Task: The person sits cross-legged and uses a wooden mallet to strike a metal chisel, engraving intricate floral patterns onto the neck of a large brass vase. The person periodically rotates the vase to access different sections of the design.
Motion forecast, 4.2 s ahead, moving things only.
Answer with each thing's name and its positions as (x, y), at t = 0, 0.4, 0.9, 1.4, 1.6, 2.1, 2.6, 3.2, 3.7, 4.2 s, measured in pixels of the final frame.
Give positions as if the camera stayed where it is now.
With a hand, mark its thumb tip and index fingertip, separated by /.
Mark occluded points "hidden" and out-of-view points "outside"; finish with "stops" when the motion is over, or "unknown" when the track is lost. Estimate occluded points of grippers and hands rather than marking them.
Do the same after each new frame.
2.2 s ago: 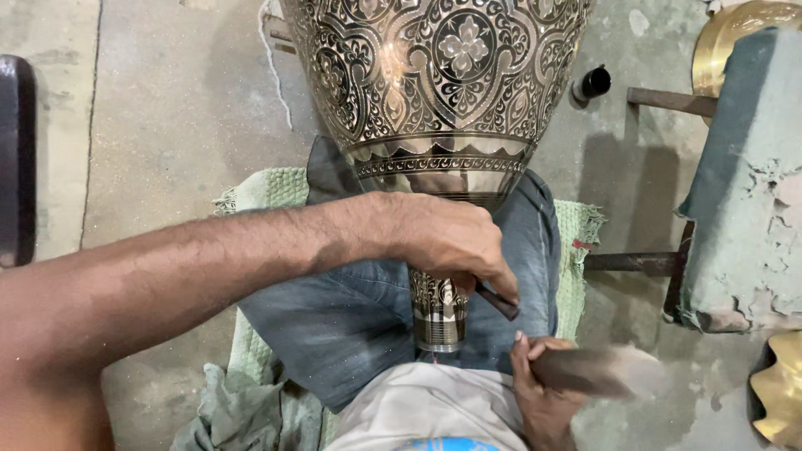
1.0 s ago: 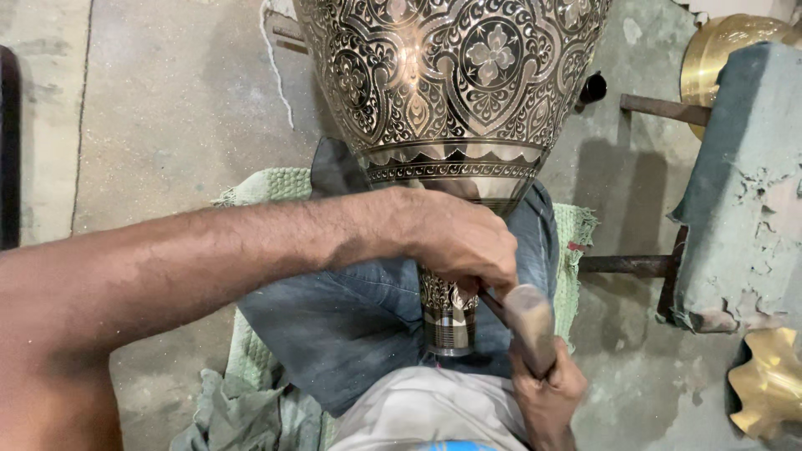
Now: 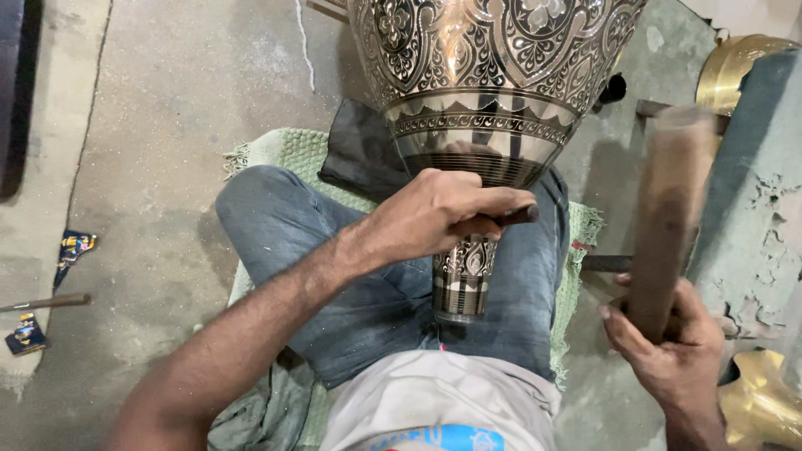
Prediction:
flat wooden mallet stick: (664, 225) (658, 219) (614, 251) (584, 275) (584, 277) (618, 313) (579, 303) (616, 192) (593, 149) (581, 205)
metal chisel with red band: (511, 217) (514, 220) (509, 229) (500, 236) (500, 238) (503, 248) (487, 239) (496, 207) (489, 208) (460, 246)
left hand: (493, 235)/(529, 198) (495, 236)/(536, 201) (492, 245)/(528, 218) (487, 250)/(525, 223) (489, 250)/(527, 228) (479, 255)/(514, 242) (470, 236)/(509, 234) (499, 226)/(500, 187) (492, 216)/(498, 187) (487, 220)/(482, 211)
right hand: (605, 310)/(625, 288) (615, 308)/(631, 283) (604, 307)/(625, 295) (603, 327)/(623, 313) (602, 328)/(628, 315) (597, 337)/(617, 313) (581, 332)/(600, 322) (565, 268)/(577, 234) (629, 226)/(655, 158) (634, 211)/(630, 168)

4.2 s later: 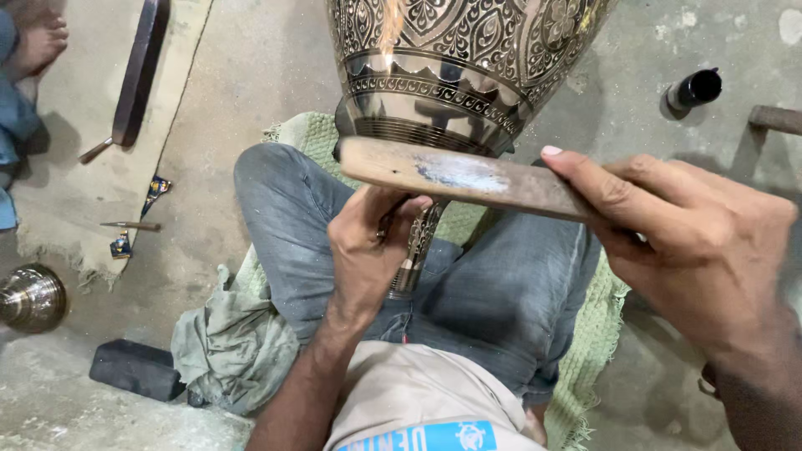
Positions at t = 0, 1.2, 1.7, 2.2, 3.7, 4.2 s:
flat wooden mallet stick: (489, 183) (486, 205) (470, 244) (556, 195) (566, 258) (529, 261)
metal chisel with red band: (386, 223) (396, 232) (404, 208) (399, 141) (497, 214) (492, 218)
left hand: (423, 201)/(414, 190) (412, 218)/(409, 203) (411, 229)/(415, 208) (419, 166)/(409, 123) (470, 213)/(505, 200) (463, 222)/(504, 204)
right hand: (569, 201)/(537, 139) (564, 217)/(537, 180) (559, 231)/(538, 205) (551, 257)/(579, 218) (492, 320)/(502, 313) (484, 328)/(497, 320)

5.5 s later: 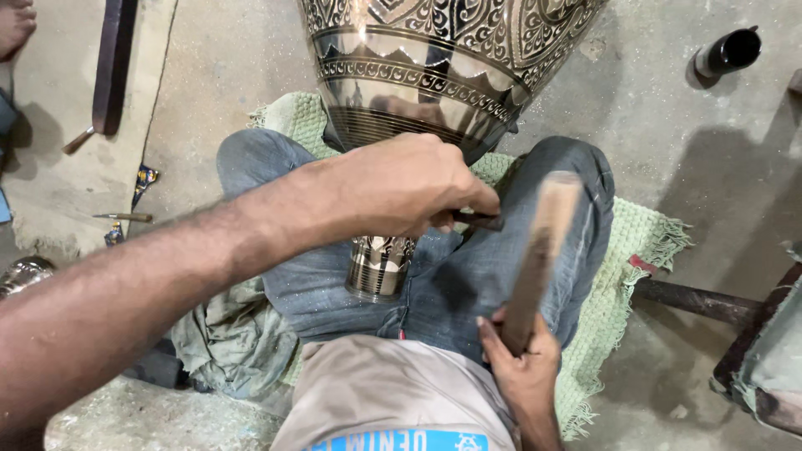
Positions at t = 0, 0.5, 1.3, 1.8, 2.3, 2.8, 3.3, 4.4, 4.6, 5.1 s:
flat wooden mallet stick: (539, 263) (561, 294) (545, 325) (528, 326) (616, 345) (633, 332) (563, 308) (622, 289) (591, 309) (560, 362)
metal chisel with red band: (474, 219) (453, 272) (452, 290) (453, 283) (444, 274) (442, 269) (436, 266) (398, 248) (404, 271) (398, 281)
left hand: (454, 227)/(496, 205) (429, 287)/(489, 259) (421, 291)/(476, 290) (423, 291)/(479, 281) (422, 291)/(469, 268) (420, 284)/(465, 260) (416, 284)/(454, 254) (387, 270)/(417, 232) (391, 282)/(427, 259) (379, 278)/(415, 277)
right hand: (481, 326)/(495, 320) (485, 351)/(496, 336) (475, 355)/(496, 345) (498, 373)/(515, 367) (518, 379)/(533, 370) (531, 368)/(554, 359) (548, 365)/(572, 365) (553, 376)/(603, 334) (545, 385)/(615, 346) (560, 401)/(601, 383)

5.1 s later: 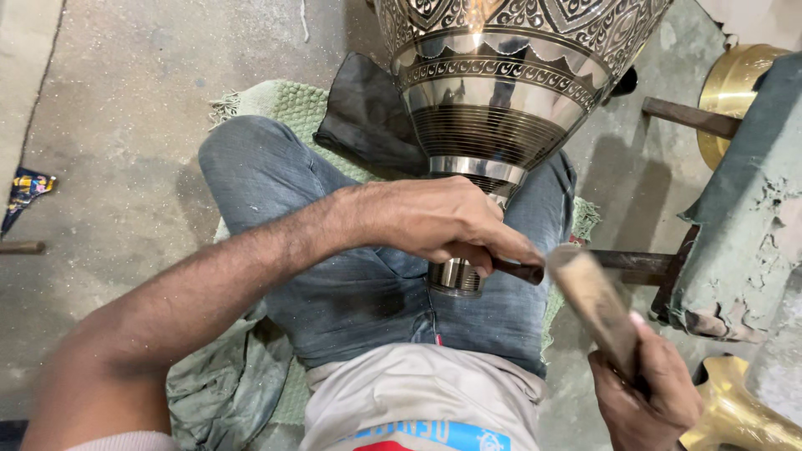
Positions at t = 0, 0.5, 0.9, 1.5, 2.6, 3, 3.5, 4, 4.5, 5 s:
flat wooden mallet stick: (599, 316) (590, 316) (599, 302) (604, 273) (580, 247) (566, 224) (592, 186) (541, 159) (516, 187) (529, 198)
metal chisel with red band: (514, 268) (500, 260) (494, 254) (492, 247) (456, 240) (451, 235) (438, 221) (429, 229) (426, 259) (426, 261)
left hand: (483, 269)/(539, 261) (486, 275)/(537, 254) (480, 266)/(522, 239) (478, 264)/(511, 235) (455, 252)/(482, 229) (455, 246)/(466, 217) (457, 237)/(431, 197) (450, 238)/(424, 210) (455, 246)/(441, 227) (452, 251)/(440, 237)
right hand: (604, 345)/(641, 322) (615, 349)/(643, 322) (638, 355)/(667, 309) (665, 351)/(670, 279) (665, 307)/(662, 230) (655, 287)/(640, 217) (688, 209)/(670, 159) (639, 157)/(623, 125) (629, 161)/(620, 143) (641, 185)/(630, 159)

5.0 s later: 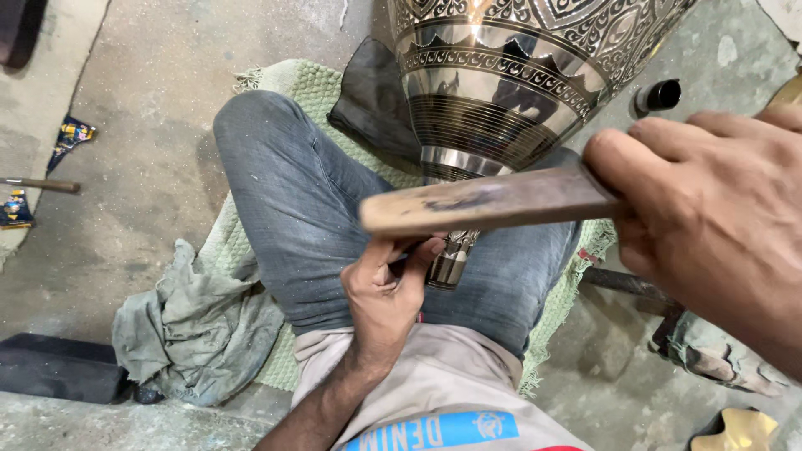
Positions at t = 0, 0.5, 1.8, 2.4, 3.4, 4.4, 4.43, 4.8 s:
flat wooden mallet stick: (508, 200) (459, 189) (521, 227) (610, 194) (555, 252) (554, 229) (556, 214) (548, 247)
metal chisel with red band: (403, 251) (406, 235) (404, 270) (463, 235) (433, 262) (481, 240) (482, 239) (427, 172)
left hand: (430, 244)/(421, 229) (439, 248)/(427, 234) (426, 244)/(423, 224) (474, 243)/(472, 217) (447, 245)/(445, 234) (472, 251)/(484, 237) (471, 251)/(483, 236) (455, 260)/(470, 254)
right hand: (623, 201)/(613, 171) (597, 205)/(602, 177) (610, 223)/(612, 208) (555, 260)/(567, 230) (616, 256)/(618, 234) (592, 256)/(609, 221) (590, 255)/(604, 222) (590, 262)/(597, 233)

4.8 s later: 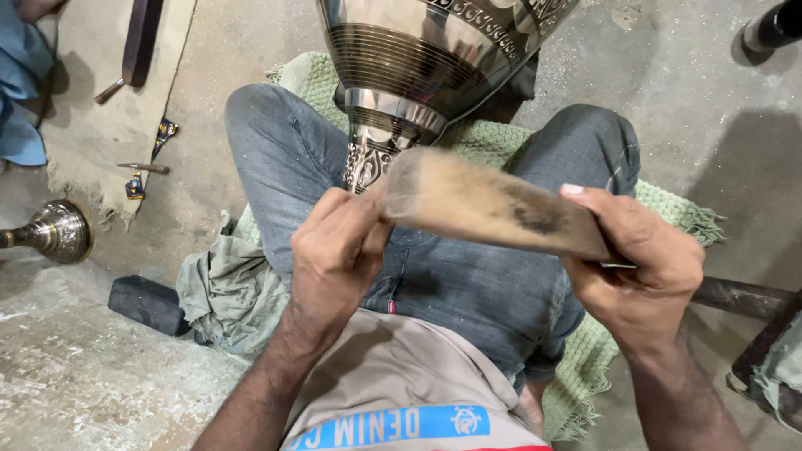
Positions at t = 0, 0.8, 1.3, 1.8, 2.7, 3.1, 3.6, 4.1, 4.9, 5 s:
large engraved brass vase: (429, 53) (429, 53) outside outside outside outside outside outside stops
flat wooden mallet stick: (501, 210) (613, 272) hidden hidden hidden hidden hidden hidden (631, 280) (655, 284)
metal chisel with red band: (337, 119) outside hidden hidden hidden outside outside (215, 40) (425, 115) (439, 130)
left hand: (377, 219)/(386, 210) outside outside outside outside outside outside (215, 11)/(209, 1) (405, 148)/(447, 78) (417, 161)/(467, 102)
right hand: (572, 235)/(561, 187) (601, 294)/(641, 256) outside outside outside outside outside (592, 305)/(624, 278) (604, 296)/(604, 293) (607, 309)/(594, 303)

